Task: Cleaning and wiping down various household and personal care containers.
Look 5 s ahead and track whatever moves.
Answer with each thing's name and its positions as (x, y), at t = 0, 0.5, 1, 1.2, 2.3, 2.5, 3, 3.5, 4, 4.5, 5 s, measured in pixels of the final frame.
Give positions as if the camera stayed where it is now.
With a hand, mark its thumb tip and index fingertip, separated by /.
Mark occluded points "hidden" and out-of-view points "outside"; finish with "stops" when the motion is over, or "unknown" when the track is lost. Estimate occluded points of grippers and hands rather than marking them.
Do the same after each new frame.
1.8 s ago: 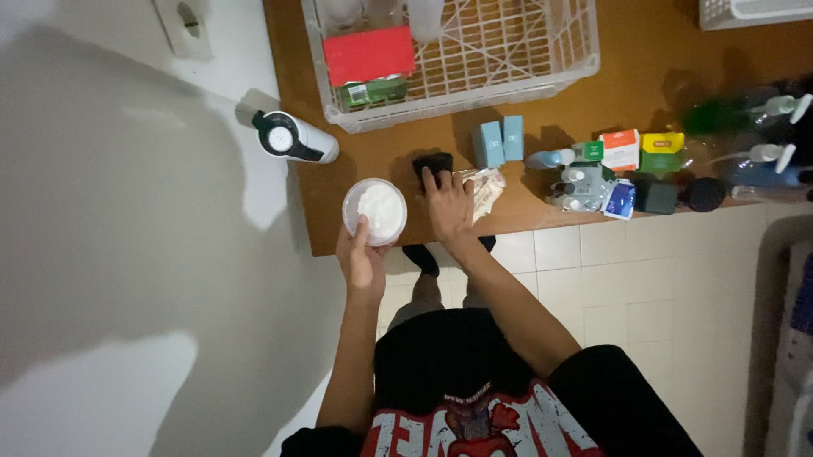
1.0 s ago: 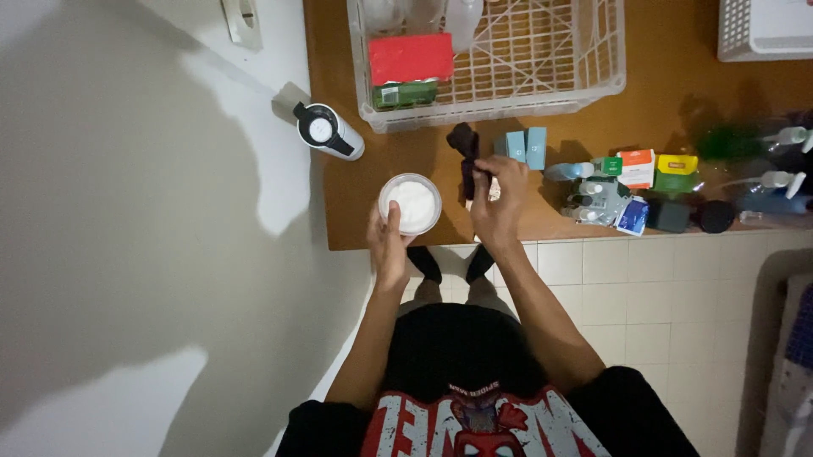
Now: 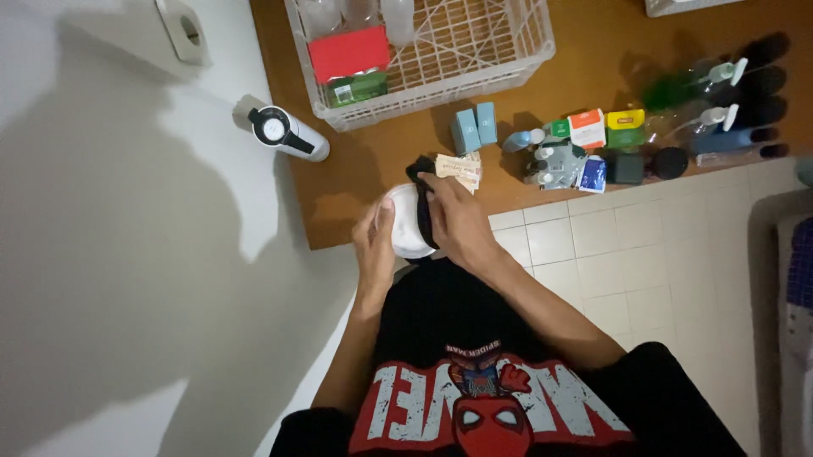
round clear tub with white contents: (406, 221) (446, 217) (434, 190) (430, 189) (416, 184) (430, 170) (454, 222) (444, 191) (439, 195) (434, 198) (433, 213)
black cloth: (423, 197) (459, 184) (470, 168) (476, 179) (437, 191) (408, 203) (446, 163) (485, 156) (486, 162) (478, 176) (451, 183)
left hand: (387, 202)/(399, 193) (416, 188)/(433, 179) (421, 188)/(411, 169) (416, 183)/(411, 170) (366, 180)/(400, 162) (375, 183)/(417, 175) (424, 192)/(450, 189) (424, 187)/(417, 167) (428, 180)/(423, 165) (410, 181)/(423, 161) (418, 187)/(423, 172)
right hand: (429, 197)/(422, 176) (469, 158)/(434, 161) (462, 174)/(462, 148) (467, 187)/(478, 151) (462, 225)/(441, 205) (428, 238)/(408, 213) (472, 155)/(480, 145) (465, 177)/(465, 153) (461, 184)/(459, 156) (485, 205)/(469, 163) (460, 185)/(443, 161)

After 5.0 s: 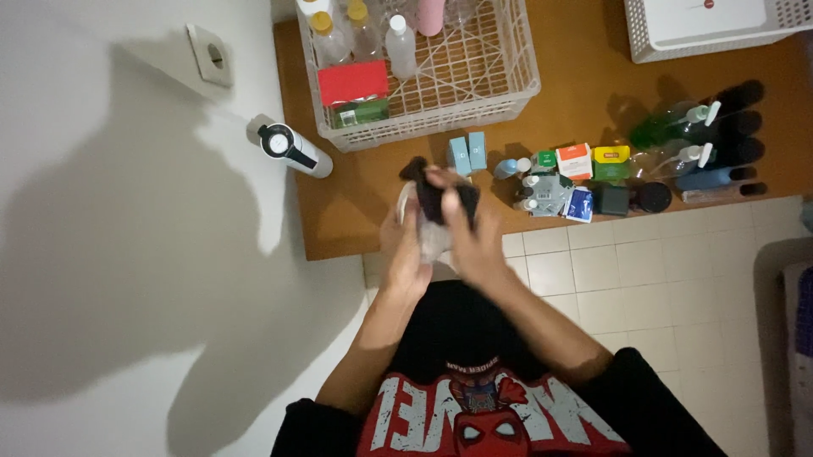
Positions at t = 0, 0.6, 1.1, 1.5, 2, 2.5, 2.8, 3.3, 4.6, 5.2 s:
round clear tub with white contents: (426, 226) (436, 219) (436, 205) (432, 213) (428, 211) (419, 208) (422, 207) (401, 208) (385, 204) (365, 232)
black cloth: (441, 197) (472, 178) (488, 185) (480, 188) (478, 188) (468, 183) (472, 189) (441, 192) (446, 195) (397, 198)
left hand: (413, 201)/(419, 188) (430, 194)/(423, 165) (412, 192)/(406, 177) (412, 196)/(410, 190) (420, 195)/(406, 183) (399, 189)/(406, 174) (399, 199)/(396, 194) (372, 204)/(375, 189) (372, 203)/(353, 192) (322, 219)/(344, 212)
right hand: (448, 198)/(435, 177) (454, 201)/(452, 192) (453, 202)/(458, 185) (446, 206)/(451, 181) (442, 203)/(447, 189) (436, 195)/(440, 196) (451, 197)/(447, 214) (456, 187)/(424, 183) (451, 181)/(447, 194) (401, 211)/(398, 193)

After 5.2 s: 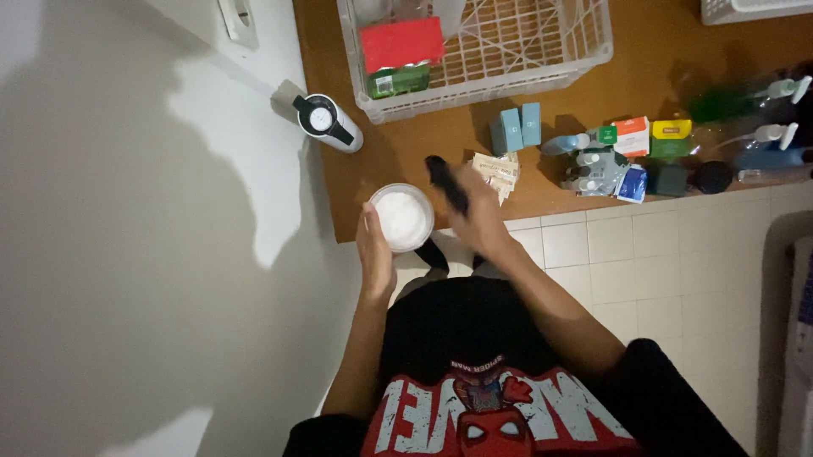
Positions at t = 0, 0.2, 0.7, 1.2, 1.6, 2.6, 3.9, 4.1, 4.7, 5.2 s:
round clear tub with white contents: (400, 217) (388, 226) (417, 204) (520, 61) (482, 48) (464, 51) stops
black cloth: (446, 183) (438, 164) stops
light blue carton: (507, 131) (507, 131) (507, 131) (507, 131) (507, 131) (507, 131) (507, 131) (507, 131) (507, 131) (504, 113)
pile of beige and white sachets: (495, 175) (495, 175) (495, 175) (495, 175) (495, 175) (495, 175) (532, 147) (534, 144) (538, 127) (512, 143)
left hand: (365, 207)/(383, 196) (351, 214)/(372, 205) (386, 187)/(394, 182) (498, 75)/(479, 67) (502, 36)/(479, 29) (497, 47)/(485, 38) (500, 191)/(509, 170) (502, 183)/(507, 163) (507, 166)/(504, 147) (510, 189)/(496, 148)
right hand: (449, 198)/(448, 177) (437, 180)/(440, 152) (454, 174)/(452, 165) (561, 28)/(557, 34) (509, 12)/(511, 6) (501, 36)/(500, 26) (513, 190)/(510, 192) (512, 185)/(510, 186) (539, 149)/(551, 137) (528, 123)/(533, 98)

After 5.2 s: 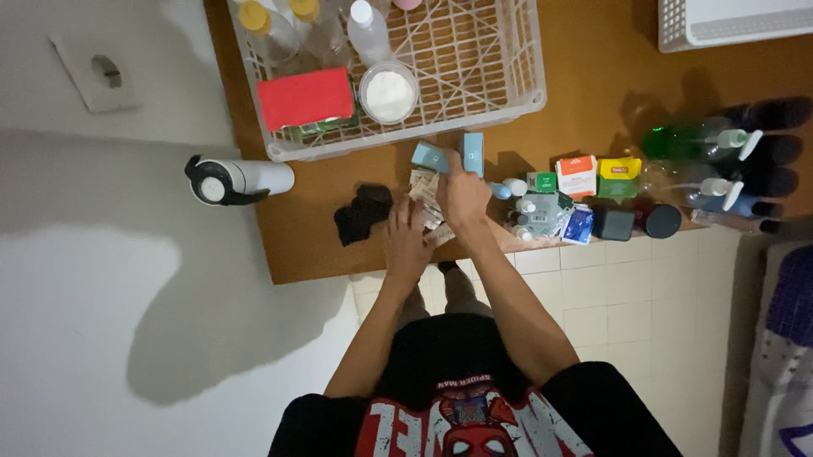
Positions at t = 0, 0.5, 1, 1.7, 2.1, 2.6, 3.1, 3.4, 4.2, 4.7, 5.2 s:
black cloth: (362, 213) (362, 213) (362, 213) (362, 213) (375, 213) (362, 272) (399, 281) (380, 300) (377, 263) (391, 297) (401, 287)
light blue carton: (431, 157) (423, 191) (438, 252) (333, 261) (311, 261) (333, 250) (343, 287) (358, 313) (343, 278) (357, 285) (371, 273)
pile of beige and white sachets: (427, 201) (439, 225) stops
left hand: (435, 238)/(417, 200) (434, 237)/(415, 208) (432, 254)/(412, 222) (342, 271)/(326, 259) (324, 274)/(303, 256) (337, 271)/(338, 264) (343, 302)/(330, 274) (371, 316)/(363, 289) (328, 292)/(345, 252) (358, 315)/(337, 243) (368, 293)/(356, 253)
right hand: (446, 175)/(451, 150) (441, 215)/(442, 193) (452, 275)/(461, 254) (388, 250)/(388, 228) (368, 238)/(363, 223) (351, 298)/(361, 276) (417, 299)/(398, 293) (381, 313)/(382, 305) (373, 310)/(354, 290) (374, 310)/(377, 286) (385, 301)/(394, 269)

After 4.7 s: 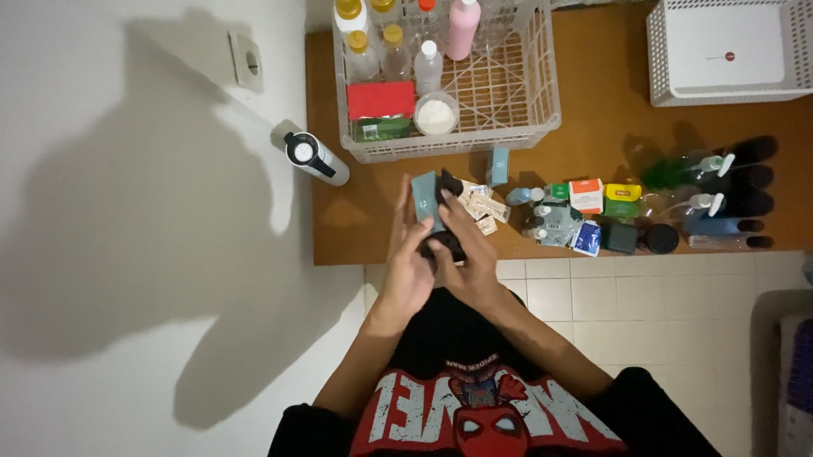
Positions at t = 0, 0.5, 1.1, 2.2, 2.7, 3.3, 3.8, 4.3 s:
black cloth: (447, 228) (453, 228) (472, 209) (478, 222) (470, 210) (467, 211) (442, 185) (454, 209)
light blue carton: (426, 203) (430, 212) (450, 240) (440, 235) (435, 219) (423, 211) (403, 205) (423, 208)
left hand: (426, 222)/(408, 177) (429, 221)/(414, 205) (438, 230)/(435, 216) (437, 231)/(435, 218) (431, 221)/(415, 207) (438, 230)/(415, 213) (391, 217)/(420, 204) (413, 219)/(417, 201)
right hand: (431, 241)/(441, 206) (438, 241)/(453, 202) (458, 211)/(455, 196) (448, 216)/(459, 205) (451, 215)/(462, 186) (452, 216)/(455, 191) (439, 250)/(418, 212) (446, 206)/(451, 182)

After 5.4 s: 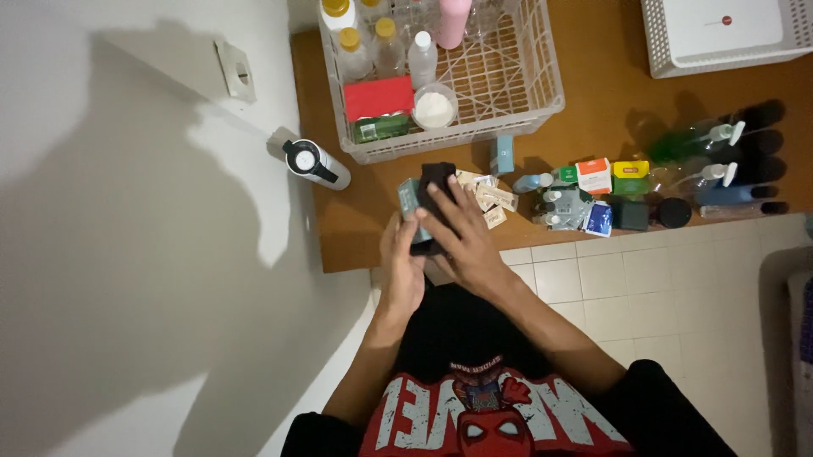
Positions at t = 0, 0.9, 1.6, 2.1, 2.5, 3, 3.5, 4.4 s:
black cloth: (436, 187) (482, 213) (444, 203) (426, 215) (386, 229) (431, 206) (417, 194) (399, 167)
light blue carton: (412, 208) (444, 210) (425, 222) (383, 238) (394, 237) (406, 237) (382, 226) (453, 150)
left hand: (406, 216)/(419, 207) (457, 231)/(431, 189) (425, 213)/(435, 197) (377, 222)/(378, 207) (368, 216)/(405, 218) (397, 217)/(411, 220) (379, 209)/(375, 207) (446, 147)/(443, 136)
right hand: (430, 250)/(421, 209) (472, 209)/(470, 190) (451, 232)/(442, 204) (438, 206)/(435, 199) (405, 254)/(386, 240) (433, 200)/(427, 188) (396, 217)/(404, 187) (456, 174)/(476, 152)

